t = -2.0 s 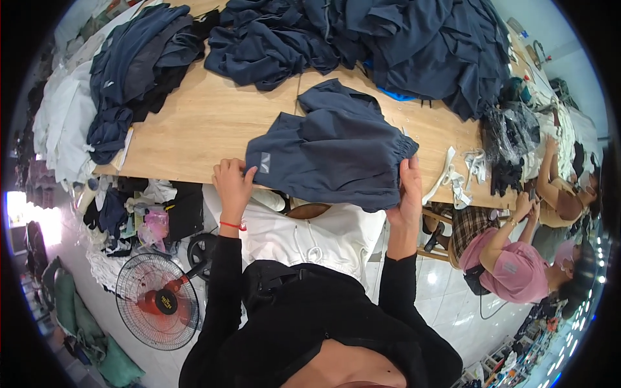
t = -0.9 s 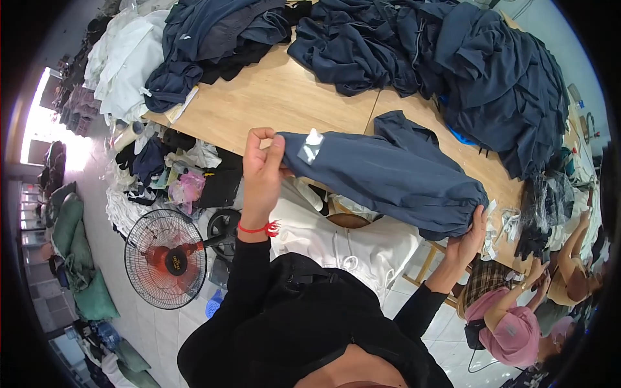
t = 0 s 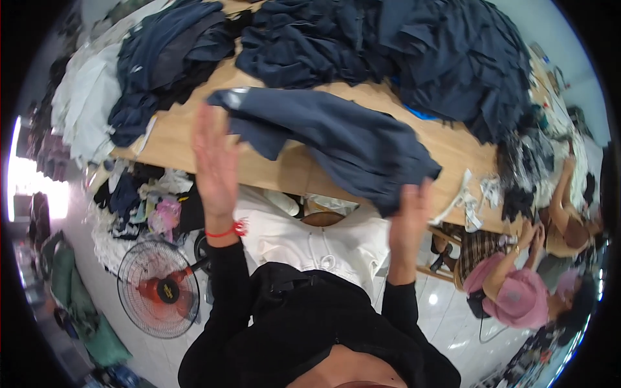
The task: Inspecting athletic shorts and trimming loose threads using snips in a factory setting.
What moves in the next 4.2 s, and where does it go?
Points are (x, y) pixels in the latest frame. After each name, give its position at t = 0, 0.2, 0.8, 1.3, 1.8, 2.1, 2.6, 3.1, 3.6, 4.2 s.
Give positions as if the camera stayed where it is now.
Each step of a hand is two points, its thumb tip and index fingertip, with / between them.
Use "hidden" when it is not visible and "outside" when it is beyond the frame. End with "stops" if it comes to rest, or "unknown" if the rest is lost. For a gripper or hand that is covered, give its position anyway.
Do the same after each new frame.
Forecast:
navy athletic shorts: (335, 136) (339, 146) (330, 145) (334, 143) (292, 159) (296, 159) (367, 191) (333, 138) (326, 140) (329, 150)
left hand: (189, 149)/(204, 106) (295, 175)/(276, 121) (304, 175)/(309, 159) (288, 164)/(296, 152) (277, 120)/(287, 114) (252, 117)/(267, 112) (289, 149)/(312, 152) (293, 84)/(281, 73) (374, 204)/(369, 183) (314, 172)/(321, 161)
right hand: (411, 187)/(415, 169) (327, 213)/(331, 181) (357, 184)/(366, 176) (304, 171)/(309, 164) (370, 155)/(343, 152) (382, 185)/(380, 184) (453, 197)/(446, 188) (403, 177)/(410, 161) (381, 188)/(379, 181) (399, 187)/(400, 176)

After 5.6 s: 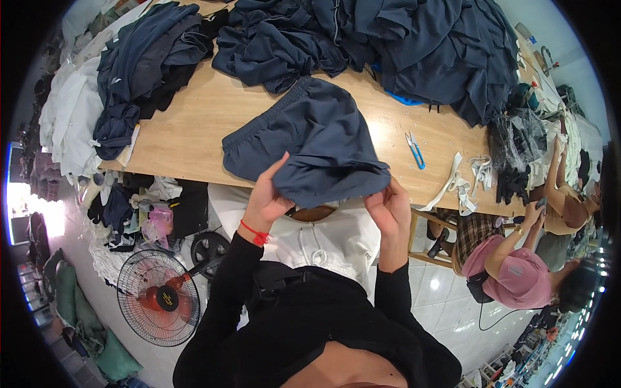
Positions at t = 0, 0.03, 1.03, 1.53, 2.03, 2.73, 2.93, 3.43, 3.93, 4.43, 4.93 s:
navy athletic shorts: (310, 145) (310, 146) (315, 151) (314, 147) (314, 147) (316, 154) (317, 151) (322, 155) (306, 173) (328, 86) (314, 131)
left hand: (283, 155)/(301, 155) (279, 153)/(299, 154) (258, 154)/(285, 150) (253, 152)/(275, 135) (254, 165)/(271, 139) (292, 176)/(288, 176) (248, 157)/(236, 150) (251, 163)/(243, 152) (222, 166)/(208, 158) (233, 135)/(241, 122) (251, 175)/(250, 168)
right hand: (390, 169)/(383, 165) (391, 170)/(384, 165) (405, 172)/(395, 166) (406, 175)/(405, 162) (404, 180)/(406, 165) (410, 186)/(407, 179) (408, 182)/(419, 165) (354, 146)/(373, 128) (403, 148)/(395, 140) (418, 140)/(421, 124) (357, 191)/(363, 173)

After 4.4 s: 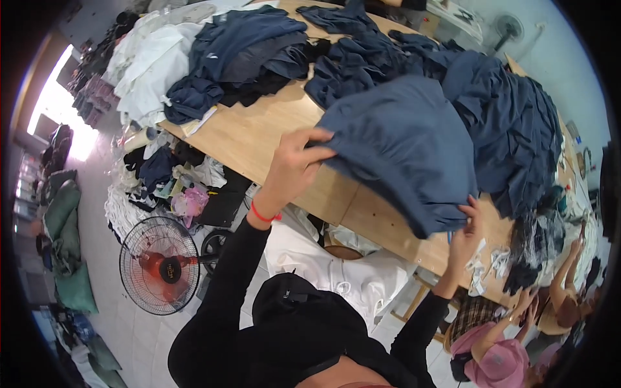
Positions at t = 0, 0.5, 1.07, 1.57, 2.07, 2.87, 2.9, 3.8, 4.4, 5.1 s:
navy athletic shorts: (406, 150) (373, 182) (365, 197) (368, 205) (375, 201) (377, 195) (378, 195) (378, 197) (375, 202) (385, 189)
left hand: (317, 159)/(330, 152) (306, 199)/(308, 192) (291, 174)/(307, 173) (272, 176)/(284, 178) (280, 167)/(298, 168) (274, 160)/(314, 162) (274, 160)/(314, 162) (273, 161)/(314, 163) (289, 173)/(331, 171) (371, 235)/(385, 207)
right hand: (457, 217)/(464, 204) (391, 246)/(401, 232) (434, 240)/(435, 225) (463, 254)/(465, 234) (474, 264)/(463, 223) (482, 260)/(478, 233) (483, 260)/(479, 234) (484, 263)/(480, 238) (469, 259)/(470, 235) (370, 242)/(362, 223)

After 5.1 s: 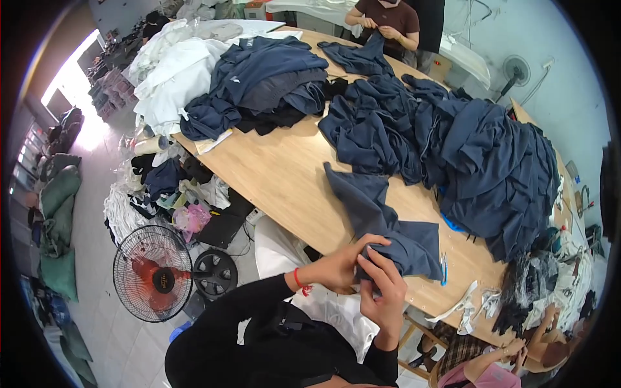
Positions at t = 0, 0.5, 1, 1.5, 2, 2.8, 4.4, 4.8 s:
navy athletic shorts: (386, 231) (280, 49) (239, 81) stops
left hand: (369, 272)/(384, 247) (257, 7)/outside (299, 157)/(296, 145) (190, 380)/outside outside (383, 152)/(381, 151) unknown
right hand: (368, 279)/(362, 260) (420, 295)/(420, 284) (402, 290)/(407, 278) (363, 286)/(381, 259) (362, 286)/(380, 258) (362, 284)/(380, 256) (509, 321)/(531, 275) (493, 307)/(507, 266)

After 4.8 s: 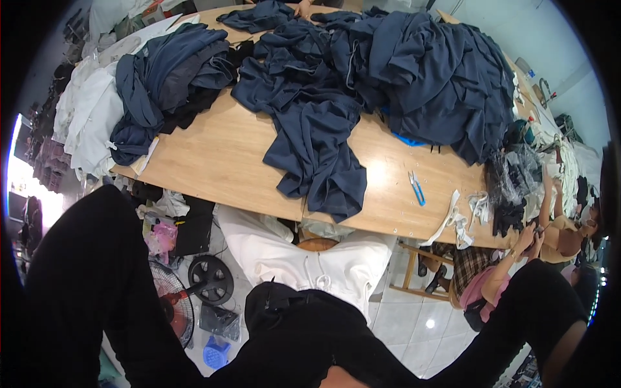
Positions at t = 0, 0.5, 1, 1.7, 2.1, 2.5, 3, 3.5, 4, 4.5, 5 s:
navy athletic shorts: (317, 158) (317, 158) (317, 158) (330, 167) (326, 115) (340, 158) (325, 168) (331, 154) (331, 177) (310, 181) (364, 95)
right hand: (481, 225)/(481, 167) (477, 222)/(473, 174) (532, 221)/(536, 181) (401, 197)/(397, 181) (457, 118)/(457, 100) (410, 208)/(412, 187) (379, 215)/(382, 204) (386, 212)/(404, 190) (366, 183)/(369, 163) (358, 239)/(371, 210) (453, 158)/(473, 147)

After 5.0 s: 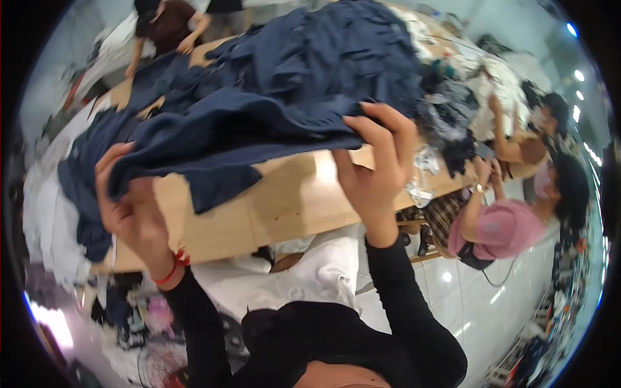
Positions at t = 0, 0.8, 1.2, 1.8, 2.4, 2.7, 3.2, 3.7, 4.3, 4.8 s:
navy athletic shorts: (233, 131) (257, 169) (261, 168) (261, 195) (235, 145) (250, 165) (264, 196) (262, 194) (260, 194) (246, 194)
left hand: (140, 181)/(133, 168) (252, 226)/(229, 208) (246, 217)/(238, 208) (214, 230)/(206, 216) (108, 139)/(95, 125) (181, 226)/(168, 211) (234, 254)/(217, 244) (276, 255)/(263, 228) (317, 251)/(318, 259) (256, 222)/(257, 207)
right hand: (345, 141)/(352, 122) (309, 210)/(322, 184) (333, 206)/(333, 177) (339, 205)/(332, 178) (379, 63)/(395, 31) (365, 186)/(353, 159) (326, 239)/(330, 213) (315, 238)/(320, 222) (318, 219)/(318, 219) (355, 175)/(359, 166)

